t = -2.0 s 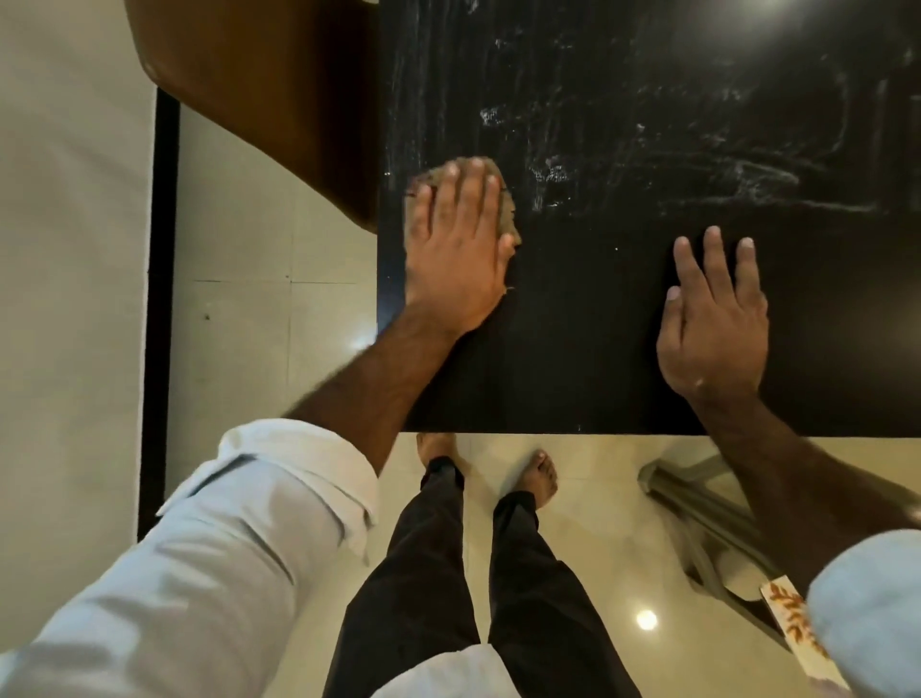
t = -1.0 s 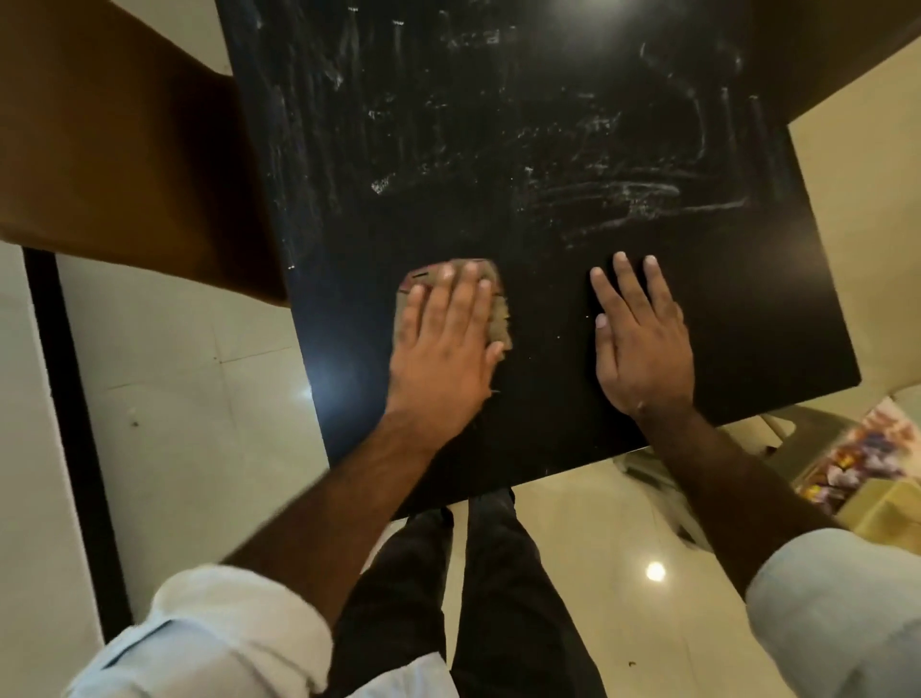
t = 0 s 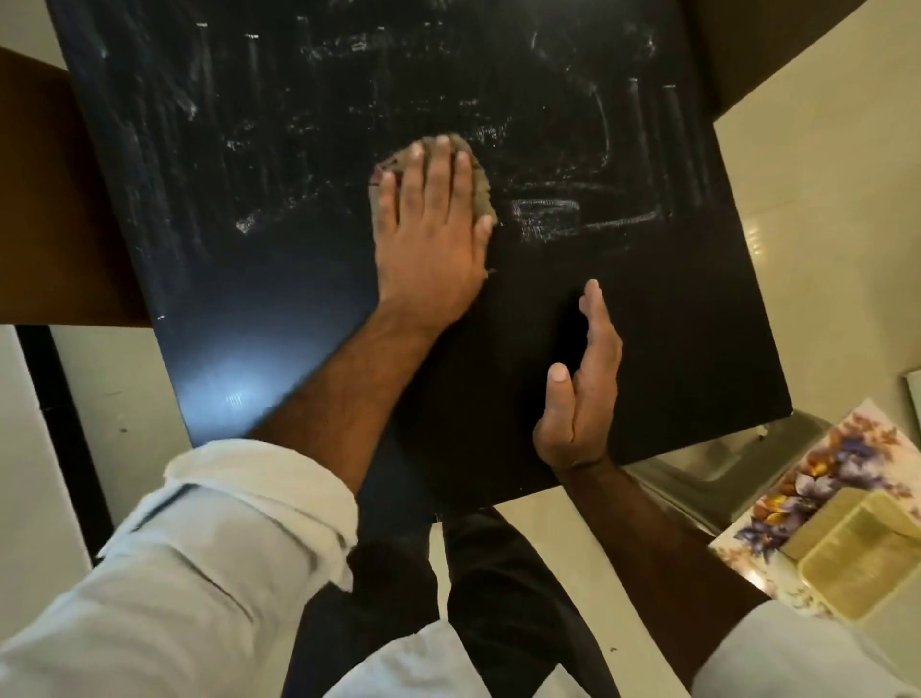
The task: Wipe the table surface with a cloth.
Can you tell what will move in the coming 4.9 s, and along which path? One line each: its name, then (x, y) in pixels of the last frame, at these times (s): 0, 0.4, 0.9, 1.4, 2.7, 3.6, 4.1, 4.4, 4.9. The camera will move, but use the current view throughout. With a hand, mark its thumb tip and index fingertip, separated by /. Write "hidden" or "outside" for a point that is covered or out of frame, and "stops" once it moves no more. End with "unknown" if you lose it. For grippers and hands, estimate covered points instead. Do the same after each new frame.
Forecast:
folded brown cloth: (432, 193) (460, 336) (426, 226) (389, 286) (246, 342) (162, 234) (344, 278) (438, 296) (554, 230)
left hand: (479, 215)/(449, 152) (510, 365)/(486, 295) (469, 251)/(446, 181) (429, 314)/(423, 246) (295, 368)/(269, 299) (212, 240)/(173, 179) (283, 233)/(270, 174) (334, 239)/(312, 178) (426, 223)/(404, 156)
right hand: (560, 355)/(594, 297) (574, 344)/(605, 294) (562, 346)/(603, 293) (531, 347)/(573, 293) (312, 279)/(314, 218) (328, 268)/(340, 206) (348, 264)/(380, 202) (416, 309)/(439, 236) (498, 248)/(526, 181)

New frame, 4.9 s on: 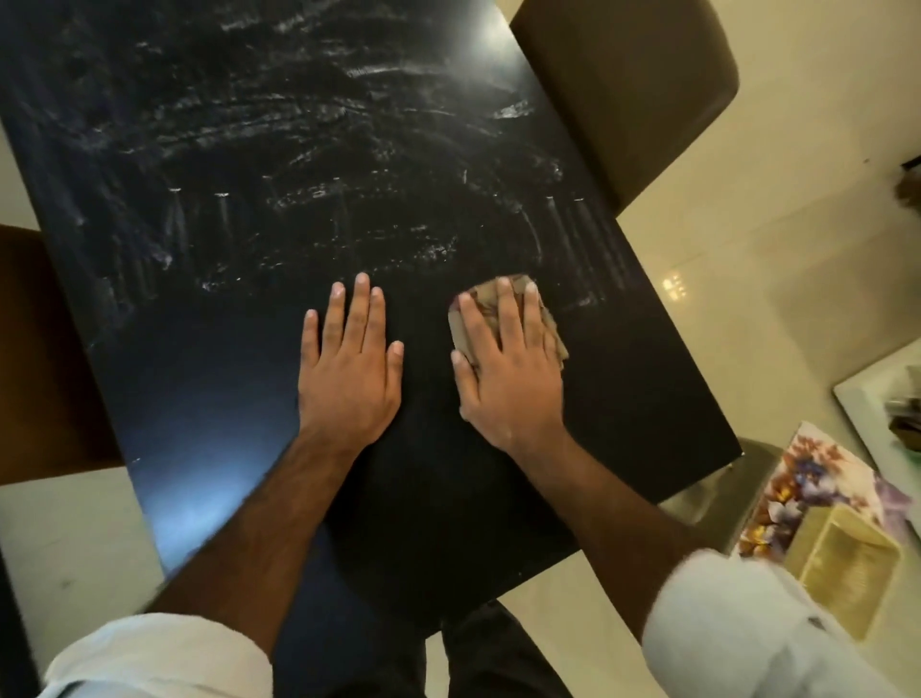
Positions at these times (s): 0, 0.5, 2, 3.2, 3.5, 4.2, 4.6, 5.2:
folded brown cloth: (507, 331) (490, 283) (405, 348) (230, 330) (251, 369) (199, 499) (269, 527) (299, 635)
left hand: (393, 339)/(367, 285) (393, 340)/(367, 287) (190, 411)/(149, 362) (259, 342)/(216, 278) (293, 380)/(277, 318) (242, 508)/(209, 445) (322, 537)/(286, 474) outside/(320, 628)
right hand: (461, 353)/(476, 294) (440, 297)/(462, 245) (360, 348)/(396, 302) (342, 284)/(364, 245) (365, 299)/(385, 262) (372, 310)/(383, 276) (355, 422)/(352, 385) (372, 675)/(371, 613)

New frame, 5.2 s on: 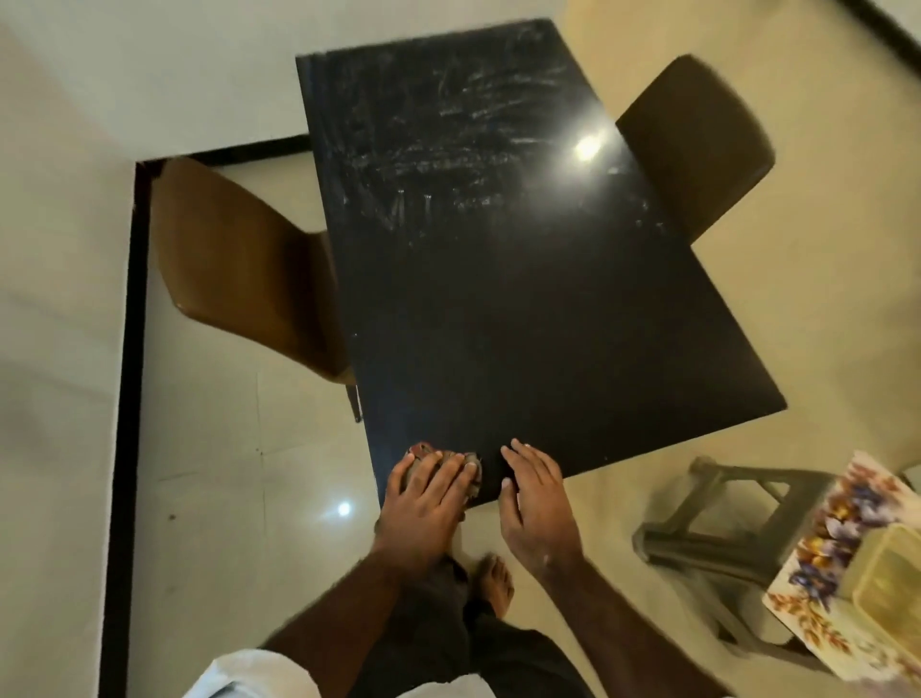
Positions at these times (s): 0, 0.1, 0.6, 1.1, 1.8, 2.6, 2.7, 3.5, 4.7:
folded brown cloth: (439, 476) (432, 479) (329, 419) (109, 295) (93, 105) (253, 56) (276, 60) (375, 180) (390, 172)
left hand: (445, 550)/(456, 471) (447, 559)/(457, 478) (311, 429)/(320, 388) (27, 341)/(6, 275) (23, 139)/(13, 95) (212, 41)/(239, 16) (244, 43)/(273, 22) (375, 124)/(416, 125) (384, 137)/(422, 131)
right hand: (505, 478)/(504, 447) (501, 486)/(505, 450) (290, 421)/(308, 419) (115, 323)/(122, 254) (86, 112)/(110, 82) (244, 65)/(273, 51) (265, 68)/(297, 56) (358, 179)/(384, 188) (401, 154)/(426, 169)

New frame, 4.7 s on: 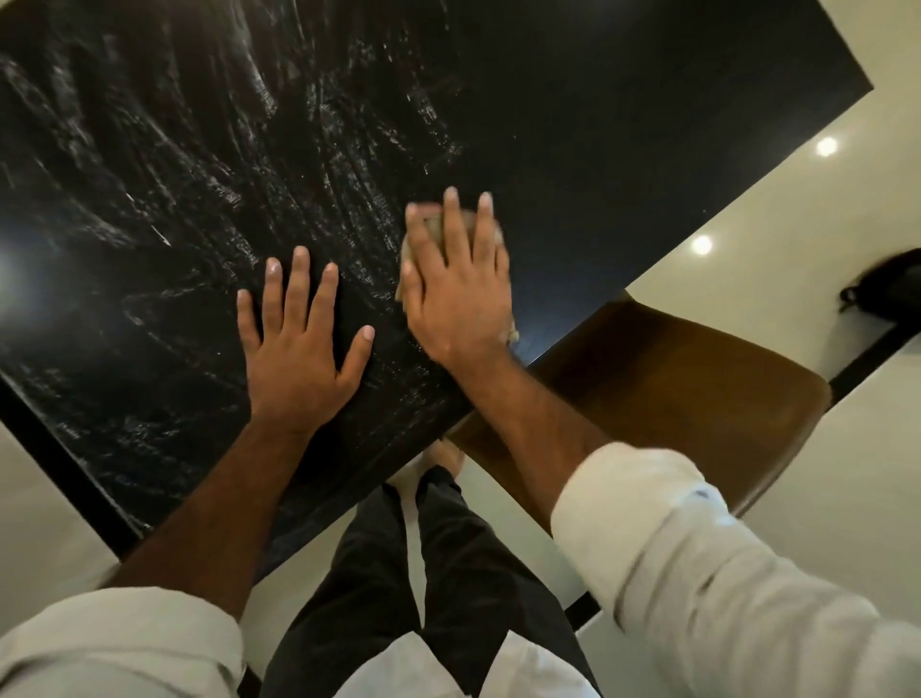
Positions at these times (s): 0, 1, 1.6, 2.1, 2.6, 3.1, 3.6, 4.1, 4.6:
folded brown cloth: (453, 266) (510, 213) (527, 173) (452, 198) (374, 104) (388, 16) (467, 148) (449, 300) (342, 256)
left hand: (362, 326)/(319, 264) (340, 321)/(315, 260) (304, 243)/(253, 185) (304, 238)/(251, 178) (296, 220)/(253, 161) (285, 176)/(241, 117) (260, 240)/(219, 184) (273, 300)/(230, 242) (270, 300)/(234, 240)
right hand: (413, 259)/(425, 205) (478, 199)/(505, 157) (502, 155)/(533, 121) (417, 192)/(432, 141) (330, 97)/(337, 46) outside (436, 130)/(460, 90) (413, 291)/(430, 238) (294, 254)/(299, 202)

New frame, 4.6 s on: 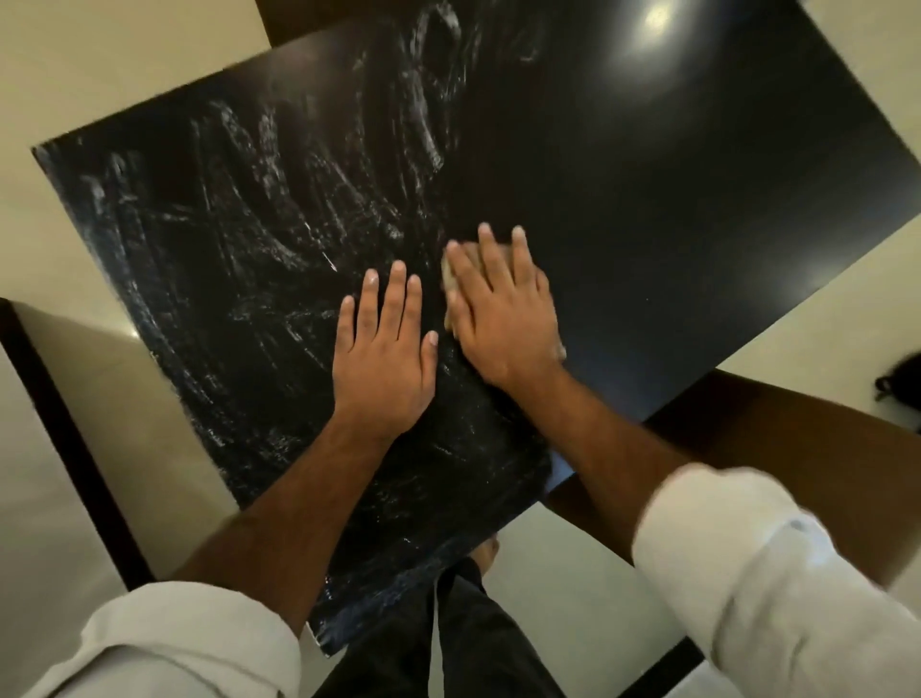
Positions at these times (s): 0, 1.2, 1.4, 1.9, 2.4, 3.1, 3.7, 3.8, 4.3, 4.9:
folded brown cloth: (498, 298) (511, 263) (521, 384) (526, 392) (560, 379) (499, 409) (443, 507) (445, 501) (473, 346) (414, 379)
left hand: (428, 331)/(404, 275) (431, 336)/(408, 281) (423, 346)/(400, 290) (430, 411)/(405, 353) (417, 420)/(400, 360) (407, 421)/(396, 359) (508, 543)/(478, 453) (515, 528)/(488, 446) (517, 359)/(504, 295) (454, 395)/(449, 325)
right hand: (458, 292)/(464, 248) (475, 252)/(486, 213) (481, 381)/(485, 328) (486, 385)/(498, 333) (525, 364)/(547, 319) (462, 392)/(487, 345) (552, 386)/(547, 354) (549, 381)/(550, 348) (553, 381)/(561, 348) (504, 272)/(520, 241)

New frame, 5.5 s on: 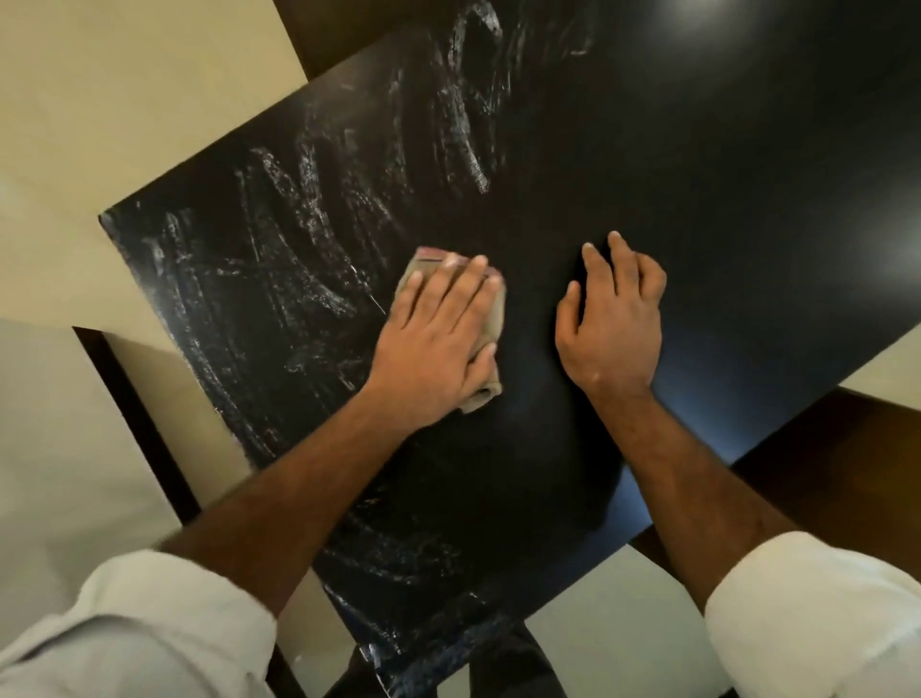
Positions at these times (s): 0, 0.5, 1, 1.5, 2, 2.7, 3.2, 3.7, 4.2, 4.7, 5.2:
folded brown cloth: (450, 324) (480, 275) (435, 287) (343, 371) (357, 550) (355, 640) (409, 635) (451, 556) (409, 393) (452, 168) (548, 188)
left hand: (493, 342)/(490, 270) (528, 292)/(528, 220) (480, 297)/(465, 227) (387, 372)/(361, 308) (407, 548)/(376, 479) (395, 640)/(368, 568) (461, 654)/(438, 578) (342, 542)/(309, 479) (322, 418)/(292, 364) (332, 385)/(296, 333) (340, 341)/(314, 289)
right hand: (581, 281)/(601, 247) (578, 286)/(599, 250) (576, 295)/(597, 262) (574, 305)/(585, 279) (574, 488)/(583, 443) (571, 496)/(580, 444) (558, 499)/(565, 448) (409, 588)/(431, 511) (377, 419)/(377, 361) (421, 184)/(440, 140) (519, 197)/(561, 154)

